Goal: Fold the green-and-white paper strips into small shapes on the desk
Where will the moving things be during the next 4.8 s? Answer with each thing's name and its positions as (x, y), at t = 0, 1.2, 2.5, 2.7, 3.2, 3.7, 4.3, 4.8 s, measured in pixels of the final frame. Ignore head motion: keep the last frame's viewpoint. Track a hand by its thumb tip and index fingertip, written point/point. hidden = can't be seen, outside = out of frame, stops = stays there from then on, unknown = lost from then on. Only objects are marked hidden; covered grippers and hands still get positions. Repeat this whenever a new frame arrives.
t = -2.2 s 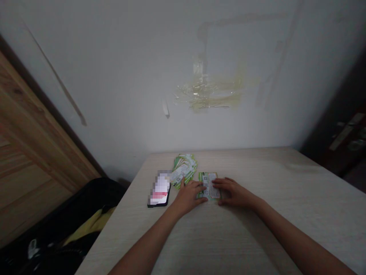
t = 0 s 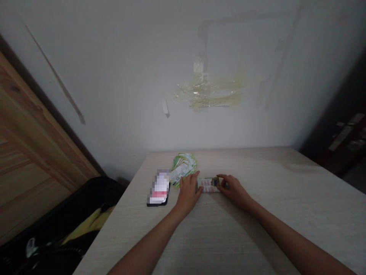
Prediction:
left hand: (200, 187)/(199, 173) (207, 194)/(209, 189) (207, 195)/(210, 193) (205, 194)/(208, 189) stops
right hand: (219, 186)/(216, 177) (222, 185)/(215, 184) (220, 191)/(213, 181) (220, 191)/(212, 181) (219, 192)/(211, 183) (218, 192)/(209, 186) stops

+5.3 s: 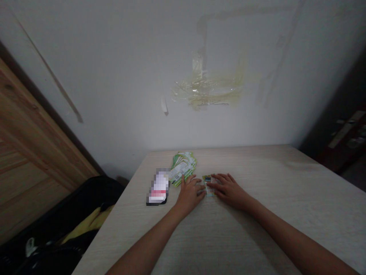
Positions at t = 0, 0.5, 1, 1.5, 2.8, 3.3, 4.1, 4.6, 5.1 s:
left hand: (205, 192)/(206, 190) (208, 193)/(210, 187) (208, 193)/(210, 185) (207, 193)/(210, 186) (209, 194)/(209, 187) (209, 194)/(209, 187) (211, 194)/(209, 187) (213, 192)/(211, 182) (213, 193)/(212, 184)
right hand: (216, 192)/(208, 185) (217, 192)/(213, 185) (218, 187)/(212, 182) (219, 188)/(212, 182) (219, 182)/(217, 183) (220, 185)/(218, 184) (223, 195)/(219, 185) (222, 184)/(218, 184) (220, 179)/(217, 178)

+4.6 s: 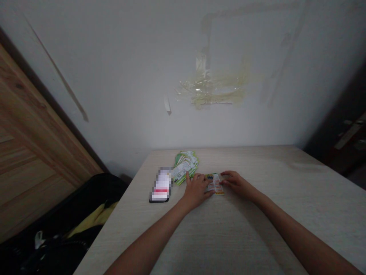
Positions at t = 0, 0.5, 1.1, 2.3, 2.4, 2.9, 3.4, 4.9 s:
right hand: (224, 183)/(220, 183) (222, 179)/(219, 178) (222, 179)/(218, 171) (224, 188)/(219, 179) (225, 189)/(219, 179) (225, 196)/(219, 179) (225, 188)/(223, 188) (222, 182)/(218, 177)

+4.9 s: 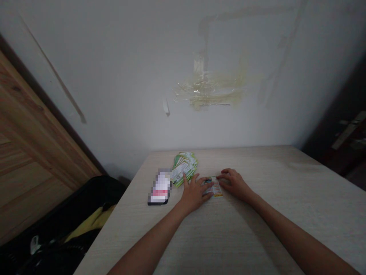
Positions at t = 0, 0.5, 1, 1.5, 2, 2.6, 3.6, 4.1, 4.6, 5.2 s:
right hand: (221, 183)/(218, 178) (221, 186)/(218, 178) (223, 196)/(218, 178) (224, 188)/(221, 186) (223, 185)/(219, 185) (223, 182)/(217, 177) (221, 186)/(217, 180) (223, 194)/(217, 180) (224, 196)/(219, 183) (223, 184)/(220, 184)

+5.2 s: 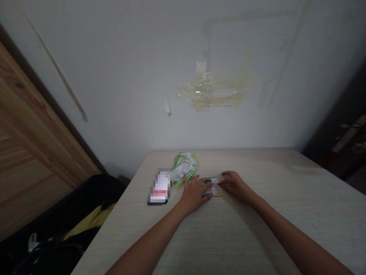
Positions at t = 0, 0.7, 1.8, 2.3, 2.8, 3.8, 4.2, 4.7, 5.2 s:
left hand: (213, 195)/(215, 185) (213, 195)/(215, 185) (213, 203)/(211, 187) (212, 197)/(211, 192) (213, 193)/(211, 191) (209, 194)/(212, 187) (212, 199)/(210, 187) (213, 200)/(212, 188) (210, 194)/(211, 189)
right hand: (222, 185)/(219, 185) (221, 183)/(217, 177) (220, 197)/(215, 188) (220, 195)/(215, 190) (217, 192)/(215, 193) (224, 189)/(215, 183) (222, 199)/(216, 187) (222, 198)/(216, 187) (221, 192)/(218, 191)

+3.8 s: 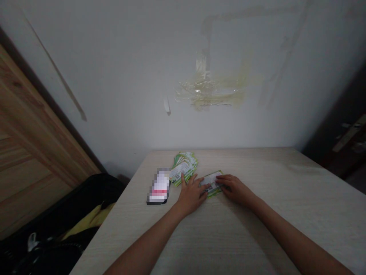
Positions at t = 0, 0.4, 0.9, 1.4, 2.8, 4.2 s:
right hand: (223, 189)/(215, 182) (221, 198)/(215, 187) (221, 198)/(215, 187) (220, 192)/(217, 190) (220, 188)/(215, 187) (218, 190)/(215, 188)

